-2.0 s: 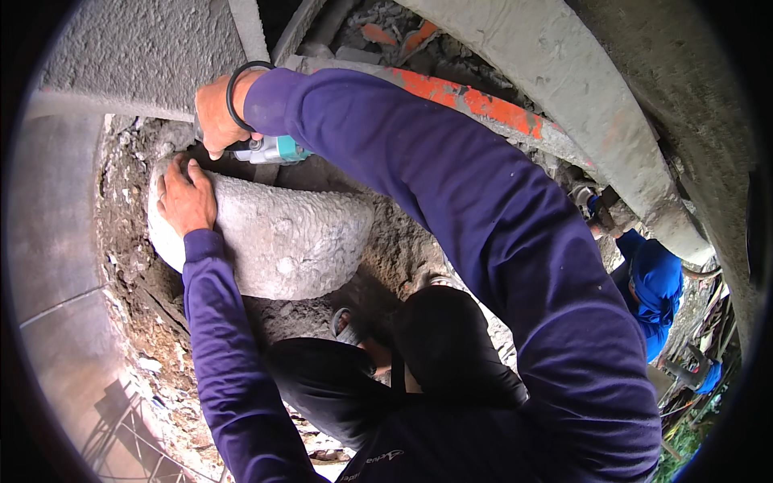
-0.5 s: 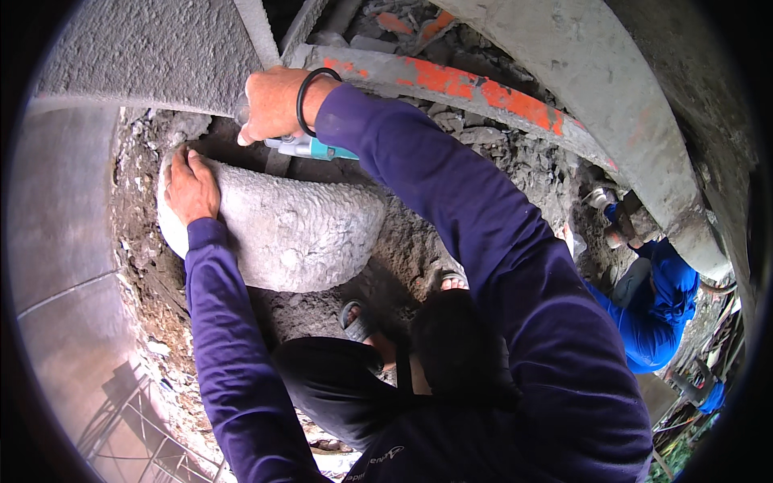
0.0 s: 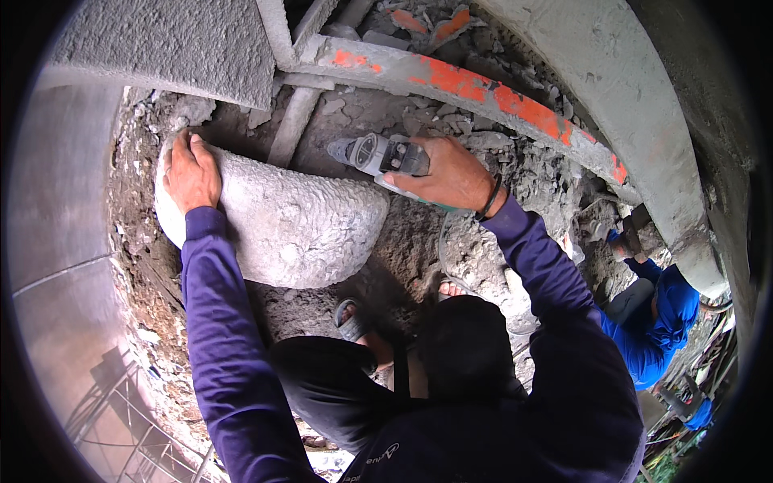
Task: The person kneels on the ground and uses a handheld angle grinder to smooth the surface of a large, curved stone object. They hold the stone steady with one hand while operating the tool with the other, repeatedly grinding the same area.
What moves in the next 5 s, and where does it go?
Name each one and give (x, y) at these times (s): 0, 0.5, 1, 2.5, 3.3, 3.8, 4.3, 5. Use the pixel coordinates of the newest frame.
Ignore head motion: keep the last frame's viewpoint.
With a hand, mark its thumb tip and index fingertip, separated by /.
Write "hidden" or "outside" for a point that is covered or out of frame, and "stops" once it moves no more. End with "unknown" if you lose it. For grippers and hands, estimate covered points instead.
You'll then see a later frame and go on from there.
teal and gray rotary hammer drill: (386, 157) (415, 180) (341, 152) (260, 150) (277, 158) (309, 168) (401, 178) (378, 172)
right hand: (391, 179)/(408, 158) (441, 213)/(448, 191) (321, 189)/(358, 140) (216, 150)/(225, 119) (231, 155)/(240, 128) (262, 163)/(287, 136) (419, 204)/(432, 173) (355, 159)/(384, 132)

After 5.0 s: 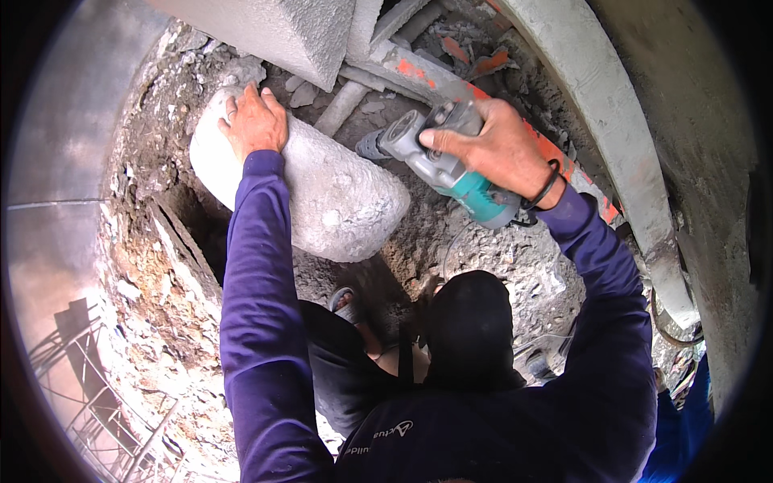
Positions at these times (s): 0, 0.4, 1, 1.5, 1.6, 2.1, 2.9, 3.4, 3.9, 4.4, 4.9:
teal and gray rotary hammer drill: (437, 159) (442, 143) (372, 130) (351, 131) (351, 132) (359, 129) (442, 180) (467, 213) (460, 224) (462, 218) (450, 193)
left hand: (261, 95)/(245, 87) (270, 92)/(251, 85) (261, 95)/(244, 85) (259, 96)/(241, 87) (259, 96)/(241, 86) (258, 95)/(241, 85) (258, 98)/(241, 94) (281, 86)/(265, 81) (295, 84)/(270, 72) (296, 79)/(276, 72) (268, 89)/(247, 84)
right hand: (427, 144)/(443, 132) (419, 92)/(448, 95) (327, 91)/(357, 90) (303, 96)/(323, 95) (304, 95)/(323, 94) (309, 94)/(336, 95) (459, 179)/(463, 173) (476, 192)/(487, 175) (463, 186)/(477, 174) (467, 185)/(479, 180) (474, 210)/(476, 210)

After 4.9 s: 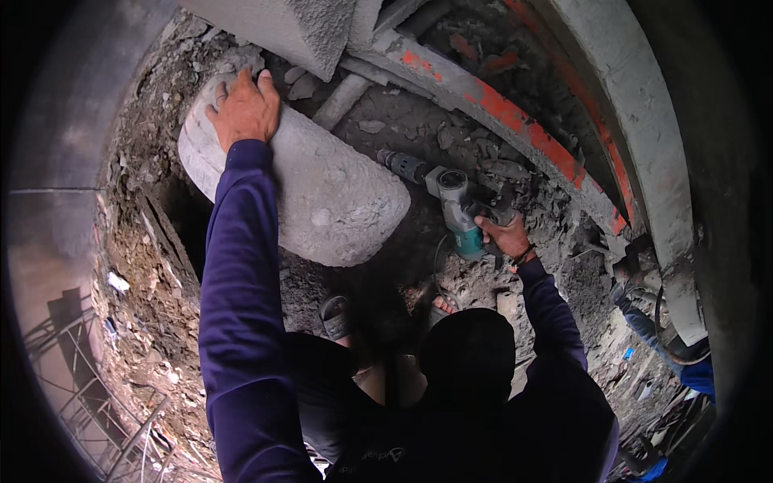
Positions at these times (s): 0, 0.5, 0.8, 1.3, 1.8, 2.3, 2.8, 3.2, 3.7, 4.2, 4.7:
teal and gray rotary hammer drill: (455, 199) (441, 190) (502, 160) (453, 123) (448, 97) (421, 82) (419, 90) (439, 113) (441, 155) (449, 227) (503, 180)
right hand: (480, 219)/(482, 220) (452, 201)/(458, 189) (519, 173)/(519, 135) (437, 84)/(465, 103) (430, 37)/(457, 59) (382, 12)/(400, 27) (379, 25)/(402, 45) (415, 51)/(442, 75) (434, 111)/(452, 138) (458, 268)/(465, 254) (514, 140)/(518, 156)

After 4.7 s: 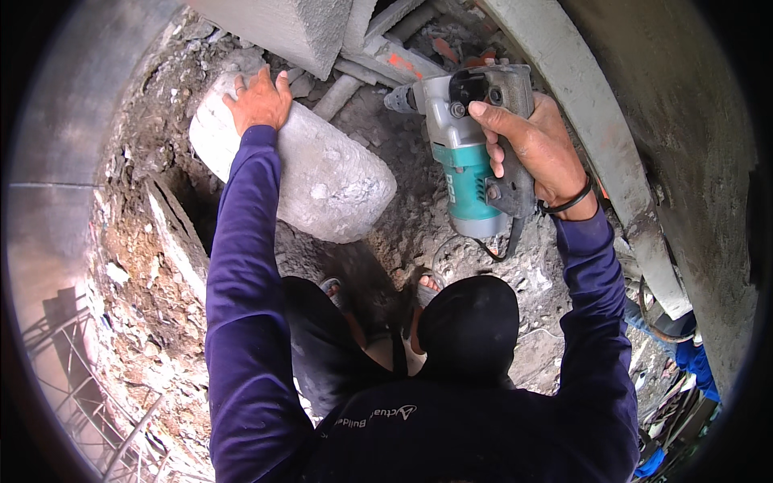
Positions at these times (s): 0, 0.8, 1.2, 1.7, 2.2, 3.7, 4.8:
teal and gray rotary hammer drill: (465, 139) (388, 84) (390, 85) (387, 87) (395, 99) (427, 122) (394, 117)
right hand: (470, 107)/(476, 121) (368, 49)/(380, 56) (365, 54)/(376, 60) (364, 49)/(378, 59) (381, 63)/(393, 72) (429, 122)/(429, 100) (403, 116)/(413, 108)

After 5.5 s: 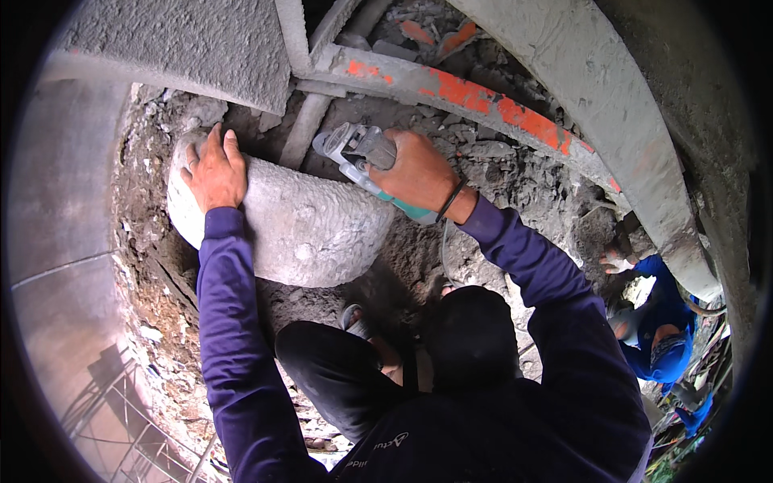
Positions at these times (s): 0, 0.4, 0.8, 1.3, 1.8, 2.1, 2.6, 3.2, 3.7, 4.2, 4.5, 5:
teal and gray rotary hammer drill: (360, 159) (397, 174) (407, 187) (409, 192) (398, 168) (377, 134) (368, 105) (368, 119) (408, 163) (418, 191) (417, 176) (344, 136)
right hand: (370, 170)/(385, 147) (419, 190)/(423, 178) (431, 205)/(433, 197) (433, 208)/(434, 203) (392, 140)/(408, 137) (359, 91)/(379, 97) (339, 65)/(356, 65) (352, 87)/(368, 93) (418, 148)/(426, 156) (432, 194)/(436, 193) (408, 140)/(419, 141) (308, 100)/(323, 104)

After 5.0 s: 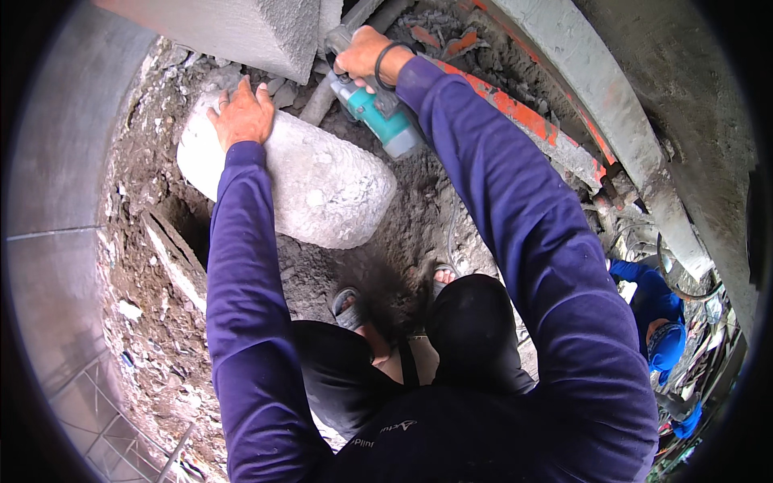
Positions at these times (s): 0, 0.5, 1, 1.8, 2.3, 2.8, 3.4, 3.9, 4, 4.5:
teal and gray rotary hammer drill: (362, 103) (357, 87) (345, 82) (347, 82) (355, 83) (362, 103) (392, 152) (396, 155) (395, 139) (417, 176)
right hand: (336, 67)/(348, 73) (320, 45)/(333, 53) (306, 44)/(319, 50) (308, 47)/(317, 52) (319, 47)/(330, 52) (335, 63)/(348, 71) (386, 139)/(401, 130) (394, 146)/(406, 141) (384, 127)/(399, 129) (427, 198)/(426, 188)

